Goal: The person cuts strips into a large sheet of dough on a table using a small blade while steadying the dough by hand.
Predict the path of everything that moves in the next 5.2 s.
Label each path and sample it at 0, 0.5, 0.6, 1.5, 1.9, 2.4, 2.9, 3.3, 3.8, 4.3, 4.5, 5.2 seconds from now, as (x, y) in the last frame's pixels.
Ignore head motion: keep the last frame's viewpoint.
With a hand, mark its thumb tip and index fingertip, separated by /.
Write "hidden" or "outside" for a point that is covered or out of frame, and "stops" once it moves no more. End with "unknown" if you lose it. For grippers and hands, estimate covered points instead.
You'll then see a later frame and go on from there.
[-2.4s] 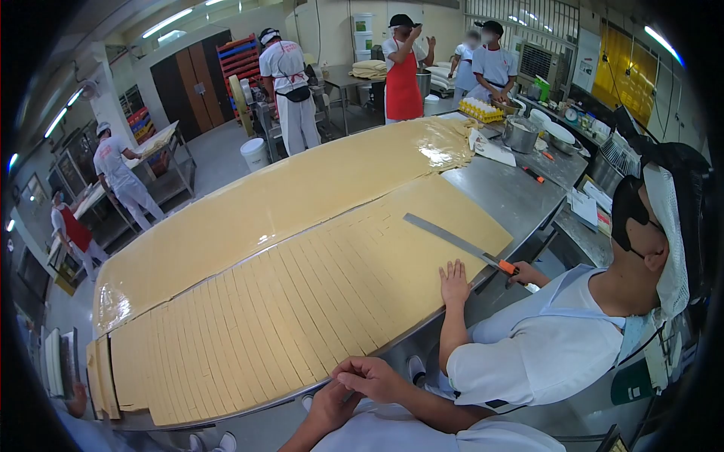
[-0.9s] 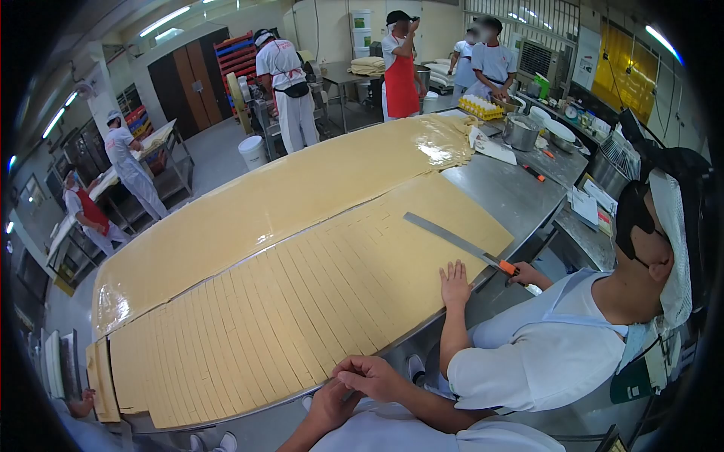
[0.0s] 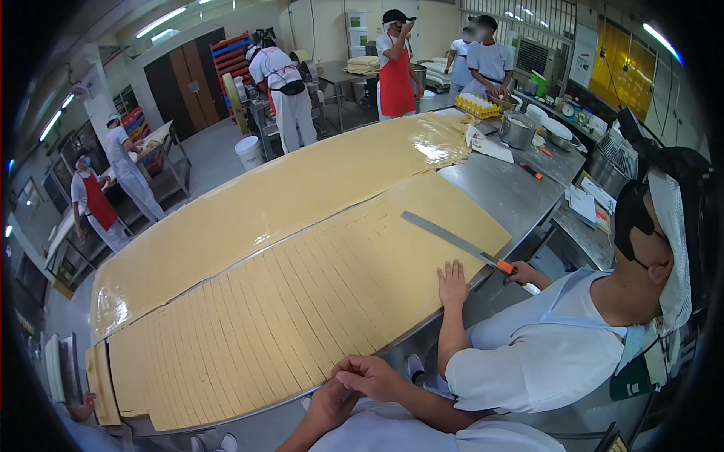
small orange-handled blade: hidden hidden hidden hidden (356, 391) (350, 360) (358, 356) (370, 348) (370, 342) (358, 346) (350, 352) (360, 334)
right hand: (340, 376)/(333, 375) (337, 376)/(330, 375) (337, 376)/(330, 376) (337, 379)/(330, 378) (348, 362)/(341, 372) (349, 330)/(343, 341) (361, 323)/(355, 332) (379, 315)/(373, 321) (374, 310)/(369, 316) (360, 317)/(356, 323) (349, 319)/(346, 326) (362, 303)/(356, 309)

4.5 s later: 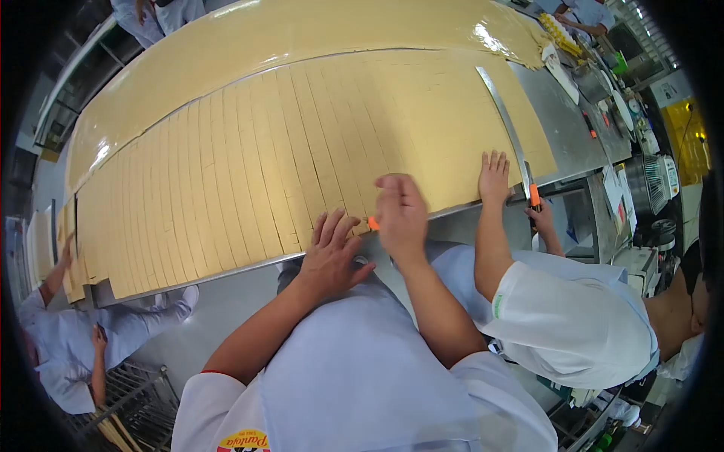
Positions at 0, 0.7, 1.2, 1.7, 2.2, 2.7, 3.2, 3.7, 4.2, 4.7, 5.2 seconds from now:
small orange-handled blade: (373, 224) (395, 203) (394, 197) (368, 197) (376, 183) (394, 177) (368, 174) (347, 167) (364, 158) (387, 156) (364, 155)
left hand: (373, 268)/(359, 241) (384, 257)/(368, 226) (396, 250)/(378, 219) (372, 249)/(351, 220) (372, 237)/(350, 200) (391, 236)/(375, 198) (376, 226)/(356, 196) (350, 226)/(334, 195) (357, 224)/(347, 185) (381, 216)/(365, 180) (368, 208)/(350, 178)
right hand: (389, 177)/(378, 185) (413, 161)/(400, 167) (412, 152)/(403, 157) (383, 153)/(372, 161) (388, 140)/(377, 146) (410, 136)/(400, 142) (385, 132)/(378, 138) (362, 130)/(353, 134) (384, 118)/(374, 126) (397, 118)/(388, 125) (379, 116)/(370, 122)

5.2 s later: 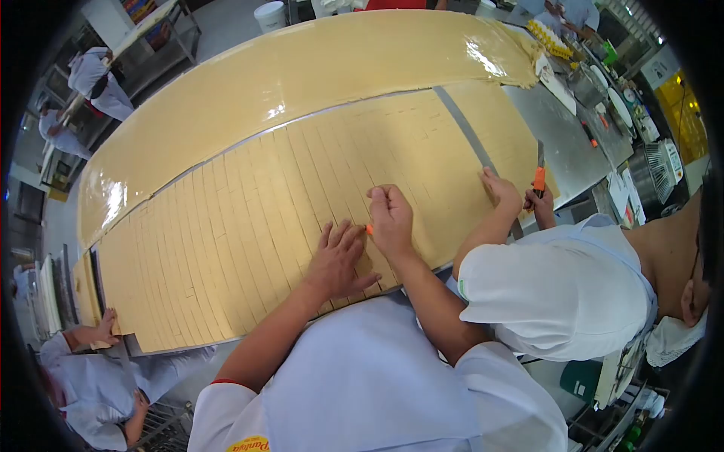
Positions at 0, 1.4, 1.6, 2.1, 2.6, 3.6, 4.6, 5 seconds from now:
small orange-handled blade: (370, 229) (379, 213) (379, 205) (374, 212) (370, 218) (342, 201) (374, 185) (366, 181)
left hand: (378, 274)/(359, 245) (383, 260)/(369, 224) (382, 262)/(368, 225) (381, 258)/(365, 223) (342, 247)/(325, 232) (355, 256)/(335, 230) (380, 240)/(361, 209) (369, 231)/(349, 208)
right hand: (380, 189)/(372, 194) (388, 173)/(382, 181) (387, 164)/(379, 171) (376, 178)/(371, 183) (377, 174)/(372, 181) (343, 164)/(339, 171) (382, 146)/(375, 154) (380, 141)/(372, 148)

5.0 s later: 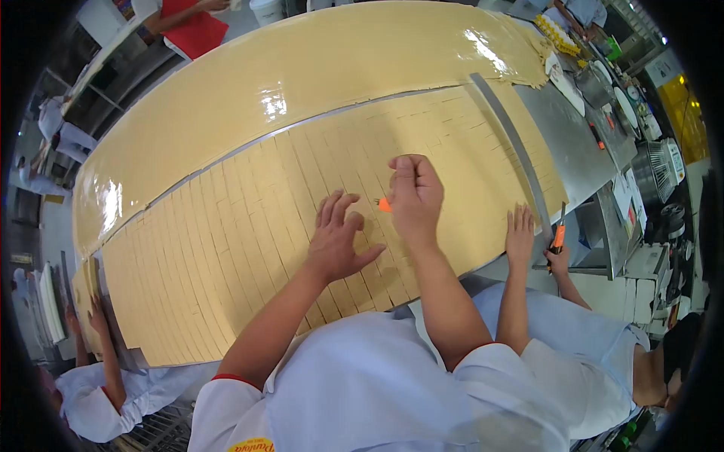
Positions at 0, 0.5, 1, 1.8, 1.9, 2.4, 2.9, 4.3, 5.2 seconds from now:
small orange-handled blade: (385, 205) (352, 216) (364, 203) (373, 185) (359, 193) (347, 182) (368, 172) (612, 285) (358, 249)
left hand: (384, 252)/(362, 226) (364, 262)/(343, 236) (373, 248)/(352, 217) (381, 238)/(356, 213) (375, 238)/(350, 215) (361, 236)/(335, 211) (376, 224)/(351, 196) (379, 220)/(362, 203) (364, 260)/(352, 253)
right hand: (401, 161)/(391, 168) (360, 165)/(353, 175) (380, 151)/(367, 163) (388, 139)/(377, 152) (373, 144)/(365, 156) (355, 136)/(346, 149) (378, 128)/(369, 140) outside/(605, 446) (355, 217)/(348, 219)

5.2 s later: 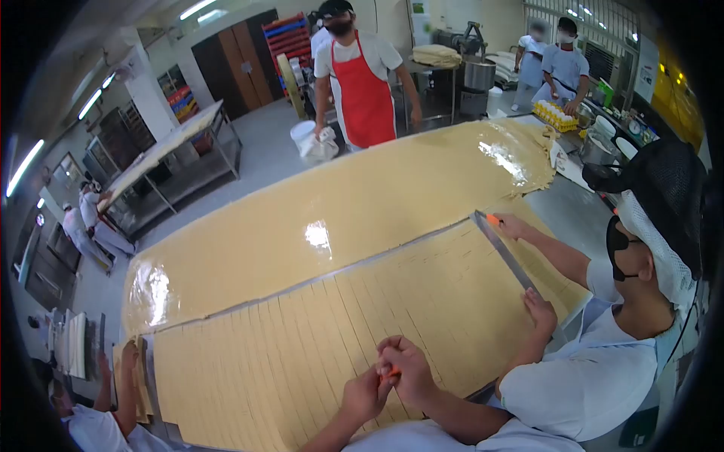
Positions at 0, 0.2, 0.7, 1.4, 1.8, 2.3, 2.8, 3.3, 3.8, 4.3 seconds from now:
small orange-handled blade: (389, 372) (408, 379) (403, 306) (390, 302) (375, 305) (376, 296) (393, 292) (376, 296) (366, 286) (378, 280)
left hand: (395, 380)/(386, 375) (411, 383)/(397, 378) (394, 355)/(388, 336) (404, 340)/(384, 324) (394, 344)/(373, 329) (392, 338)/(369, 321) (410, 337)/(390, 316) (397, 332)/(376, 316) (386, 330)/(363, 316) (396, 324)/(374, 308)
right hand: (385, 349)/(380, 351) (410, 336)/(403, 347) (413, 273)/(409, 281) (392, 273)/(387, 281) (382, 273)/(375, 280) (381, 267)/(375, 273) (401, 262)/(394, 268) (386, 264)/(380, 270) (370, 258)/(364, 265) (385, 251)/(379, 258)

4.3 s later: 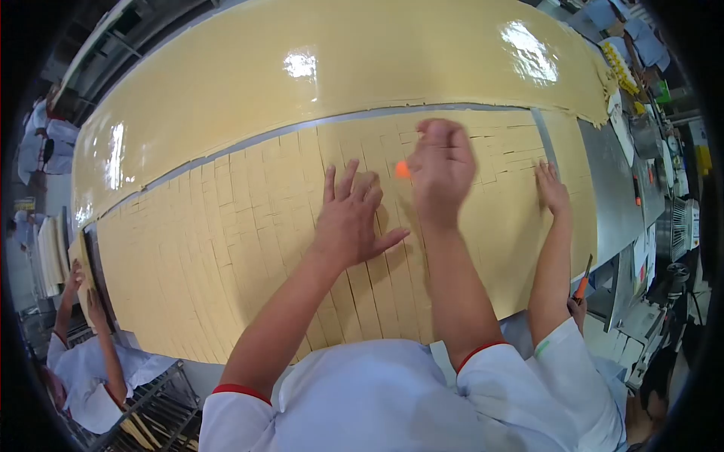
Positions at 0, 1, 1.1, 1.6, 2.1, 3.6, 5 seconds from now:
small orange-handled blade: (403, 169) (385, 158) (380, 154) (370, 147) (400, 149) (376, 126) (421, 132)
left hand: (402, 231)/(374, 197) (394, 217)/(366, 176) (385, 210)/(354, 172) (379, 202)/(349, 180) (407, 205)/(386, 153) (391, 182)/(365, 149) (384, 178)/(355, 134)
right hand: (430, 123)/(413, 130) (411, 111)/(395, 119) (406, 107)/(389, 116) (390, 97)/(377, 106) (419, 98)/(407, 106) (400, 74)/(387, 83) (457, 71)/(438, 80)

